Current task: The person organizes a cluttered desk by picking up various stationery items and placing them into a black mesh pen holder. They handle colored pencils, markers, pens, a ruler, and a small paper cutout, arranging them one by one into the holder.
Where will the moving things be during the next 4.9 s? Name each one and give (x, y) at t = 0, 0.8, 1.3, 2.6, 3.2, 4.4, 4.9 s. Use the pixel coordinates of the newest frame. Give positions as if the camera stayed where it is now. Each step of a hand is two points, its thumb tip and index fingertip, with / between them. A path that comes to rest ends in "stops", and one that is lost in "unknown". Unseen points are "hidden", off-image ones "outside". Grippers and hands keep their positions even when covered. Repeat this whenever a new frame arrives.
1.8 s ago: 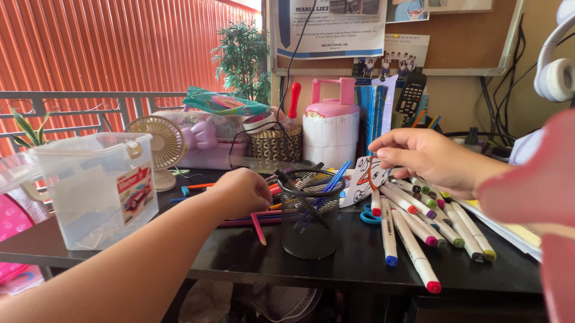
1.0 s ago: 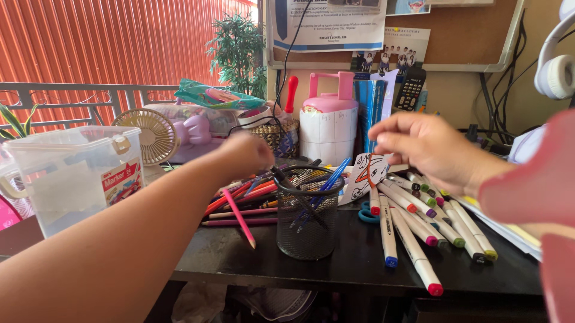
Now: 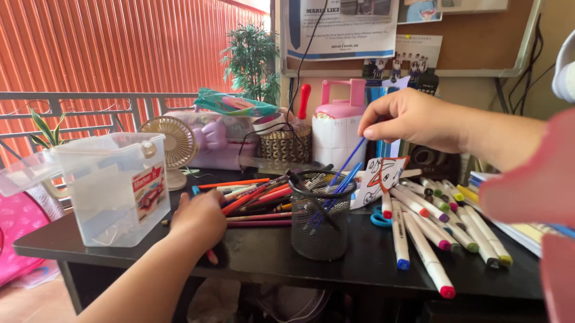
paper cutout with drawing: (379, 180) (379, 180) (379, 180) (370, 184) (368, 189) (391, 200) (391, 200)
pink colored pencil: (209, 253) (247, 219) (261, 203) (250, 233) stops
thin blue pen: (346, 164) (324, 192) (324, 192) (324, 192) (324, 192) hidden hidden
silver pen: hidden hidden hidden hidden hidden (329, 160) (328, 176)
left hand: (213, 216)/(223, 203) (247, 210)/(232, 206) (246, 212)/(251, 206) (254, 191)/(246, 184) (257, 188)/(247, 177) (281, 153)/(276, 148) (254, 185)/(253, 181)
right hand: (365, 135)/(358, 135) (349, 141)/(338, 144) (363, 145)/(352, 151) (354, 183)/(356, 188) (339, 203)/(336, 199) (340, 138)/(333, 134) (340, 147)/(330, 153)

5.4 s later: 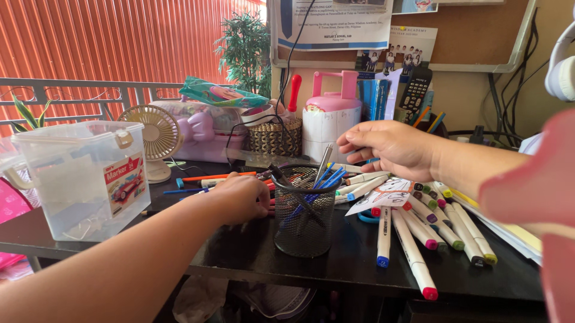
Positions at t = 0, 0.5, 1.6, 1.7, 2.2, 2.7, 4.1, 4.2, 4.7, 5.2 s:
purple colored pencil: (258, 154) (267, 77) (287, 104) (283, 105) (311, 85) (218, 137) (235, 217) stops
white marker with black cap: hidden hidden hidden hidden hidden hidden (339, 89) (333, 89) (325, 121) (307, 184)
black pen: hidden hidden hidden hidden hidden hidden hidden (221, 159) (290, 176) (297, 188)
left hand: (263, 214)/(259, 209) (263, 102)/(266, 103) (277, 117)/(288, 104) (280, 113)/(292, 99) (276, 89)/(278, 88) (202, 137)/(203, 128) (239, 180)/(226, 163) (246, 154)/(242, 145) (282, 158)/(279, 139) (287, 158)/(285, 149)
right hand: (351, 134)/(340, 144) (353, 117)/(342, 125) (327, 120)/(314, 86) (328, 113)/(317, 87) (373, 60)/(368, 55) (387, 103)/(377, 104) (351, 66)/(352, 60) (345, 67)/(348, 50) (332, 102)/(327, 68) (311, 188)/(298, 159)

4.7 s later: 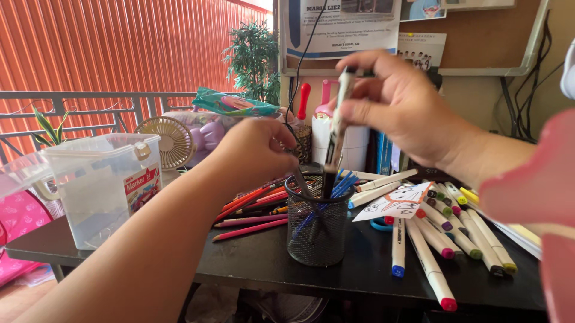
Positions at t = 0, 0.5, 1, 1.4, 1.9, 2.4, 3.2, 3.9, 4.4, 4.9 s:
white marker with black cap: (338, 130) (322, 194) (310, 201) stops
black pen: (303, 186) (311, 198) (300, 197) (300, 197) (300, 197) (300, 197) hidden hidden hidden hidden
white marker with black cap: hidden hidden hidden hidden hidden (327, 80) (277, 146) (297, 202) (300, 200) (296, 193)
left hand: (295, 167)/(291, 148) (300, 168)/(298, 159) (278, 152)/(273, 138) (266, 148)/(263, 138) (272, 163)/(263, 143) (297, 94)/(285, 67) (276, 131)/(269, 95) (288, 174)/(290, 166) (313, 186)/(283, 144) (281, 144)/(281, 145)
right hand: (346, 112)/(340, 77) (326, 199)/(312, 169) (365, 134)/(356, 126) (348, 186)/(340, 175) (315, 185)/(320, 179) (334, 100)/(335, 89) (361, 178)/(350, 131) (348, 203)/(339, 163) (322, 187)/(331, 146) (329, 169)/(323, 157)

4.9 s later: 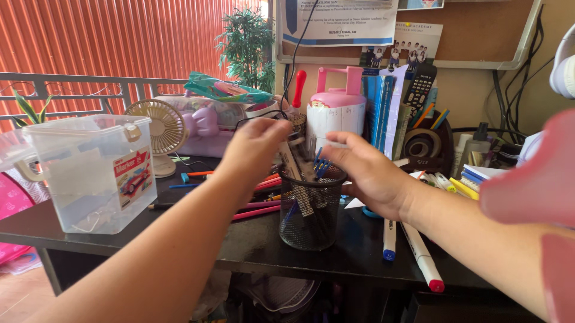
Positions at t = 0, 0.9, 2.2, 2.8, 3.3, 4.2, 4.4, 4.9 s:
white marker with black cap: (296, 179) (307, 177) (304, 180) (329, 182) stops
lilac pen: hidden hidden hidden hidden hidden (331, 81) (299, 80) (255, 111)
left hand: (285, 127)/(284, 129) (230, 127)/(242, 137) (306, 158)/(294, 135) (253, 144)/(252, 141) (254, 151)/(251, 148) (255, 91)/(257, 89) (287, 47)/(295, 55) (251, 96)/(244, 92)
right hand: (332, 153)/(325, 142) (313, 172)/(305, 168) (343, 172)/(342, 140) (341, 179)/(342, 172) (321, 193)/(313, 183) (351, 103)/(341, 95) (325, 105)/(316, 89) (310, 130)/(292, 144)

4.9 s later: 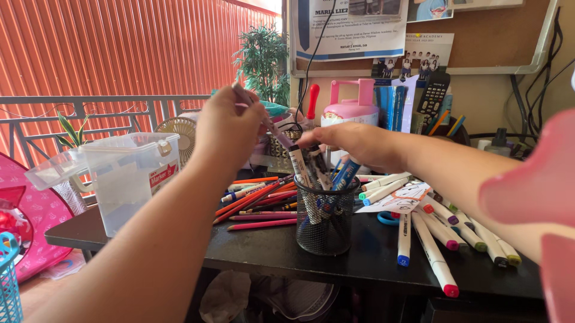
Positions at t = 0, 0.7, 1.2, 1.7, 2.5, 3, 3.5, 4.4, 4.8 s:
lilac pen: (265, 119) (305, 171) (303, 176) stops
blue ballpoint pen: hidden hidden hidden (339, 104) (321, 76) (282, 147) (289, 165) (302, 196) (302, 196)
left hand: (261, 105)/(255, 102) (304, 152)/(298, 151) (280, 121)/(275, 124) (273, 120)/(274, 121) (269, 92)/(272, 90) (258, 109)/(254, 98) (294, 155)/(291, 144) (260, 155)/(261, 146) (265, 144)/(268, 136)
right hand: (316, 135)/(299, 148) (366, 108)/(352, 127) (338, 200)/(331, 190) (343, 121)/(341, 120) (346, 75)/(334, 81) (397, 88)/(392, 90) (373, 128)/(368, 128) (321, 170)/(307, 161) (387, 80)/(395, 72)

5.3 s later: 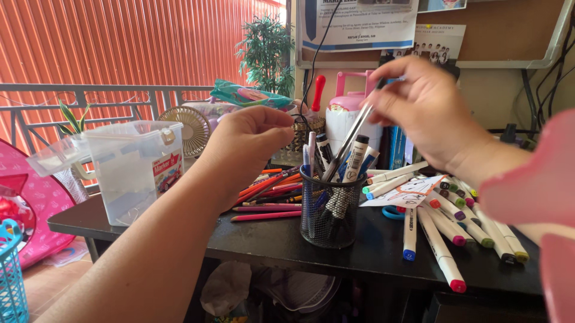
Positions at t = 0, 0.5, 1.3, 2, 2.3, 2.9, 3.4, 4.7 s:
clear pen with black cap: (353, 133) (327, 171) (340, 171) hidden hidden hidden hidden hidden
clear pen with black cap: hidden hidden (313, 64) (314, 96) (306, 83) (345, 67) (274, 76) (321, 168)
left hand: (291, 134)/(292, 124) (299, 141)/(299, 131) (297, 90)/(308, 91) (334, 146)/(308, 135) (336, 139)/(311, 131) (316, 121)/(310, 114) (295, 95)/(302, 112) (312, 139)/(285, 121)
right hand: (374, 97)/(373, 82) (337, 143)/(335, 131) (435, 83)/(427, 78) (370, 164)/(367, 151) (351, 156)/(349, 137) (351, 164)/(343, 130) (350, 168)/(342, 130) (359, 99)/(336, 122)

